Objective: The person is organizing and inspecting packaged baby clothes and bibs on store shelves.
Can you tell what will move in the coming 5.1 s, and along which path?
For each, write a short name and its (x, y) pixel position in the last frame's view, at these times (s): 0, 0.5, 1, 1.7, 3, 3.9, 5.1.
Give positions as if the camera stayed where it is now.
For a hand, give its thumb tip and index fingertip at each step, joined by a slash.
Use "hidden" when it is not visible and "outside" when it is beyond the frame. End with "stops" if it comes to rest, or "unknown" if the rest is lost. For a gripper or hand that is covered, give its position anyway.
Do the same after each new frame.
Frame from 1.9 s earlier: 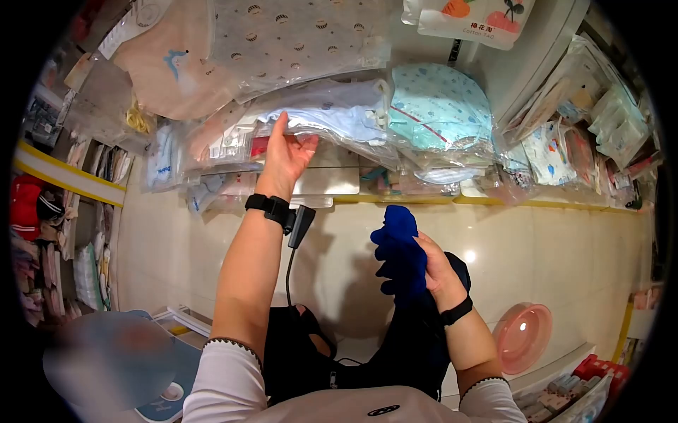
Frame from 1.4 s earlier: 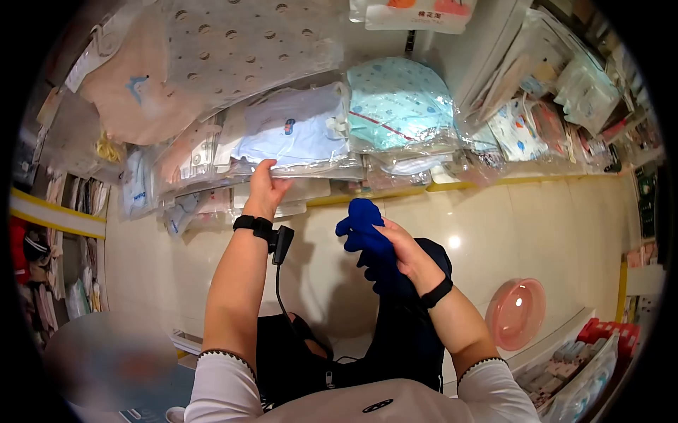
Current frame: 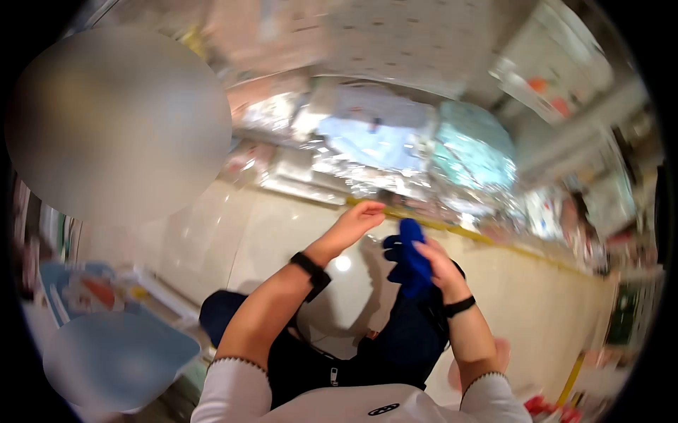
dark blue cloth: (410, 257) (411, 241) (485, 268) (509, 222) (473, 259) (476, 214) (480, 275)
stack of packaged bibs with turquoise top: (474, 150) (474, 150) (474, 150) (474, 150) (474, 150) (481, 153) (478, 198)
left hand: (384, 216)/(385, 206) (411, 227)/(414, 222) (479, 253)/(481, 242) (499, 236)/(498, 202) (459, 198)/(477, 169) (457, 198)/(481, 179) (407, 187)/(405, 186)
right hand: (415, 244)/(403, 236) (437, 230)/(439, 207) (517, 241)/(507, 243) (516, 230)/(533, 201) (484, 236)/(484, 228) (504, 193)/(487, 188) (494, 245)/(491, 249)

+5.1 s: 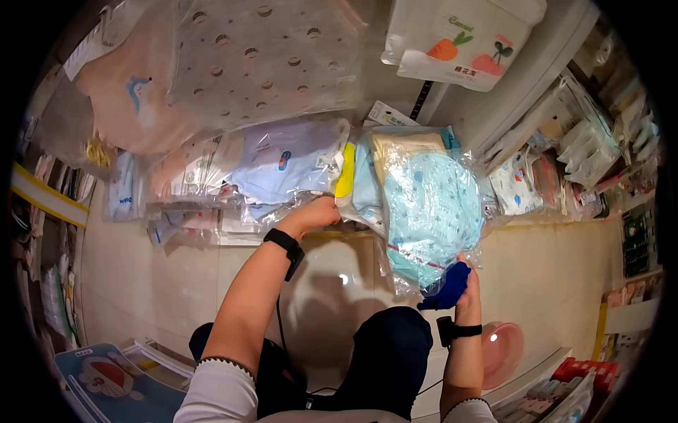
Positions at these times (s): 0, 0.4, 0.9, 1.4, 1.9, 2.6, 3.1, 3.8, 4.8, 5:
dark blue cloth: (449, 287) (446, 286) (432, 267) (431, 271) (451, 318) (406, 312) (373, 306) (449, 249) (389, 124) (419, 136)
stack of packaged bibs with turquoise top: (424, 206) (427, 210) (428, 197) (421, 204) (438, 248) (439, 278) (314, 290) (303, 287) stops
left hand: (337, 220)/(337, 218) (355, 206)/(362, 218) (381, 226)/(369, 231) (335, 223)/(344, 228) (368, 217)/(384, 220) (378, 284)/(392, 284) (272, 308)/(285, 305) (302, 229)/(302, 206) (330, 203)/(322, 176) unknown
right hand: (459, 249)/(456, 256) (458, 253)/(452, 255) (449, 225)/(429, 219) (441, 243)/(429, 235) (460, 293)/(451, 284) (475, 314)/(468, 309) (353, 291)/(349, 289) (454, 227)/(444, 228) (379, 138)/(375, 124) (412, 141)/(414, 126)

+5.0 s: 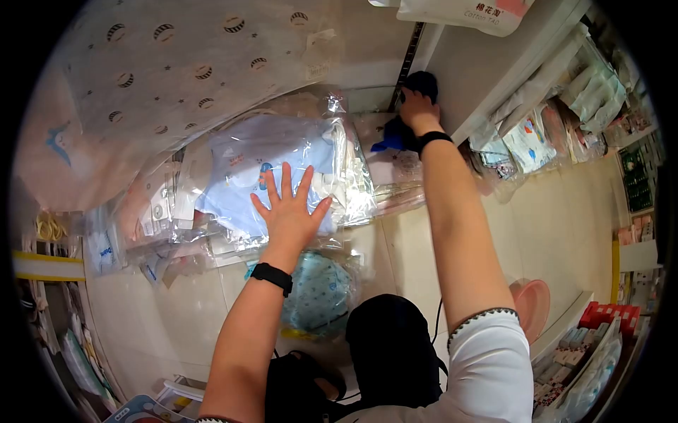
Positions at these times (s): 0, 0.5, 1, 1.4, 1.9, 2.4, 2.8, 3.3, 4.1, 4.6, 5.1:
dark blue cloth: (413, 97) (434, 154) (395, 56) (390, 89) (392, 93) (358, 81) (418, 97) (455, 204) (358, 279) (381, 262) (433, 234)
right hand: (406, 105)/(404, 87) (435, 162)/(430, 144) (401, 70)/(398, 44) (409, 91)/(400, 78) (401, 83)/(399, 69) (346, 101)/(332, 87) (409, 116)/(397, 103) (470, 190)/(455, 174) (376, 255)/(355, 219) (379, 258)/(369, 212) (442, 207)/(426, 197)

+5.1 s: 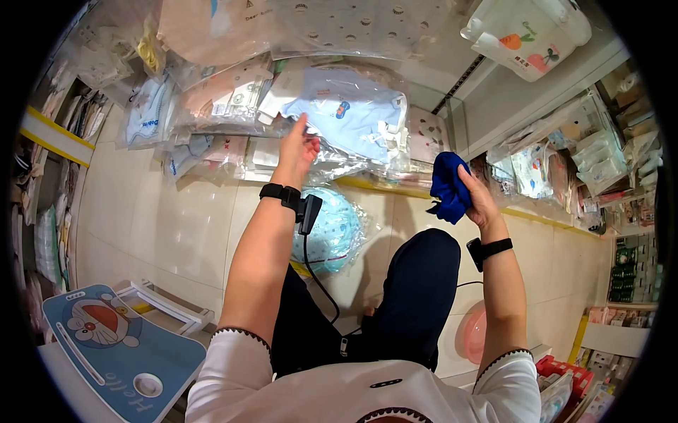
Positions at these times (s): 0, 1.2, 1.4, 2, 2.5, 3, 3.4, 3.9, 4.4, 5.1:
dark blue cloth: (449, 186) (368, 156) (383, 170) (465, 119) (468, 143) stops
packaged light blue baby garment: (342, 113) (339, 146) (329, 142) (306, 185) (256, 181) (338, 160) (364, 173) (349, 210) (345, 210) (254, 233)
packaged cream patterned baby bib: hidden (402, 107) (402, 107) (402, 107) (402, 107) (402, 107) (402, 107) (402, 107) (402, 107) (380, 112)
left hand: (305, 118)/(306, 126) (312, 172)/(307, 162) (299, 167)/(299, 157) (262, 190)/(265, 180) (215, 193)/(229, 172) (312, 205)/(321, 207) (321, 200)/(318, 183) (333, 209)/(328, 167) (310, 196)/(302, 169) (183, 195)/(199, 170)
right hand: (461, 168)/(449, 164) (388, 174)/(367, 163) (397, 180)/(382, 175) (470, 137)/(464, 119) (384, 190)/(372, 192) (398, 162)/(396, 153) (414, 165)/(409, 147) (394, 189)/(367, 180) (378, 178)/(353, 159) (401, 122)/(404, 126)

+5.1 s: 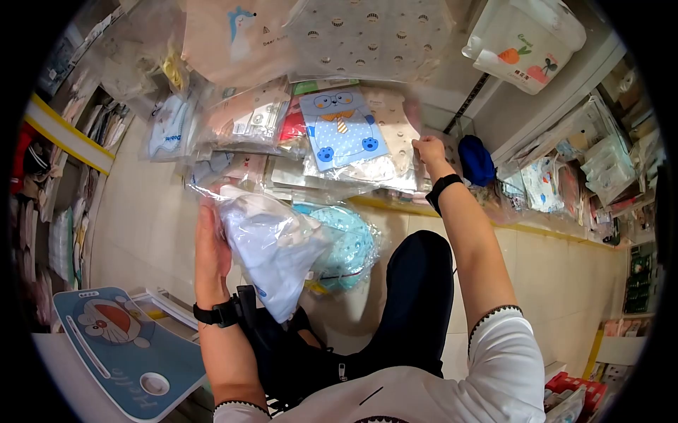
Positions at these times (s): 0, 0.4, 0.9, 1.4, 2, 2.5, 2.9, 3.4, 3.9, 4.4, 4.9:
packaged light blue baby garment: (270, 245) (271, 248) (296, 251) (320, 268) (323, 256) (328, 255) (322, 241) (284, 216) (242, 186) (211, 185) (217, 183)
packaged cream patterned baby bib: (392, 132) (406, 141) (457, 162) (420, 209) (386, 181) (395, 200) (397, 177) (376, 100) (599, 181) outside outside
packaged grey patterned baby bib: hidden hidden hidden hidden hidden hidden hidden (321, 174) (283, 133) (272, 129) (291, 141)
left hand: (206, 204)/(221, 184) (209, 191)/(234, 181) (282, 190)/(299, 184) (346, 216)/(347, 183) (323, 194)/(329, 186) (336, 201)/(340, 197) (319, 186)/(325, 187) (254, 156)/(267, 168) (206, 128)/(214, 142) (183, 117)/(192, 135) (203, 112)/(206, 134)
right hand: (413, 141)/(415, 146) (432, 132)/(433, 134) (504, 170)/(509, 157) (488, 213)/(486, 187) (455, 180)/(467, 144) (419, 153)/(419, 142) (433, 115)/(436, 106) (469, 30)/(469, 28) unknown

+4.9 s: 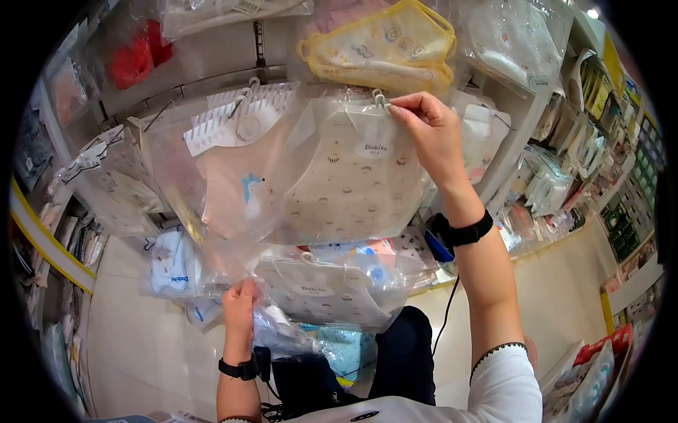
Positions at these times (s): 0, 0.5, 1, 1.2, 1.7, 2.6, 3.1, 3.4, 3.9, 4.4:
packaged light blue baby garment: (281, 333) (288, 328) (296, 322) (302, 314) (301, 294) (314, 324) (333, 353) (342, 352) (339, 356) (336, 354)
packaged cream patterned baby bib: (352, 178) (339, 171) (353, 159) (353, 159) (353, 159) (353, 159) (353, 159) (353, 159) hidden hidden
packaged grey patterned baby bib: (331, 293) (329, 281) (344, 272) (353, 273) (348, 249) (379, 217) (370, 239) (375, 236) (355, 182) (354, 193)
left hand: (250, 279)/(255, 296) (251, 272)/(262, 277) (268, 262)/(280, 272) (284, 262)/(292, 274) (276, 237)/(279, 245) (315, 274)/(308, 255) (341, 303)/(348, 298) (356, 311)/(362, 309) (359, 312)/(367, 307) (350, 306)/(359, 304)
right hand: (395, 109)/(396, 106) (393, 105)/(387, 103) (399, 117)/(404, 110) (374, 222)/(375, 216) (373, 203)/(376, 200) (467, 167)/(462, 158) (449, 162)/(447, 159) (433, 160)/(432, 156) (406, 113)/(409, 107) (395, 107)/(395, 101)

